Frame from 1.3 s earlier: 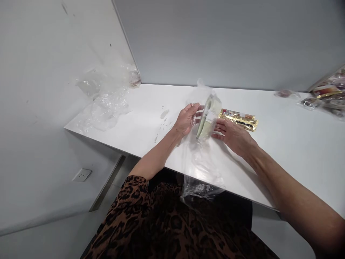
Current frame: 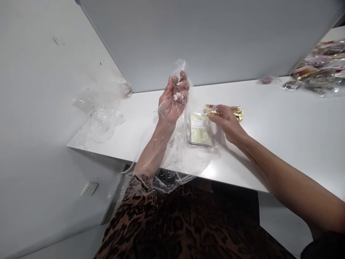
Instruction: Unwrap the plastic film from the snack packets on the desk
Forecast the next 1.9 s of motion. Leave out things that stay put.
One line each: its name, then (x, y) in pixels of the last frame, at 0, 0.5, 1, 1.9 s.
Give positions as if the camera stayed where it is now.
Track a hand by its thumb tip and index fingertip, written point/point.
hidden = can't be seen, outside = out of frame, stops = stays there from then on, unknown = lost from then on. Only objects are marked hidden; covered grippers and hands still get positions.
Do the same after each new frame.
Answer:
clear plastic film: (176, 145) (182, 140) (164, 136) (174, 136)
silver and pale green snack packet: (199, 130) (208, 131) (220, 128) (222, 126)
left hand: (170, 75)/(181, 72) (171, 48)/(193, 40) (130, 104)/(135, 107) (184, 139)/(180, 129)
right hand: (206, 114)/(211, 107) (199, 130)/(204, 110) (222, 121)/(224, 107) (229, 119)/(229, 108)

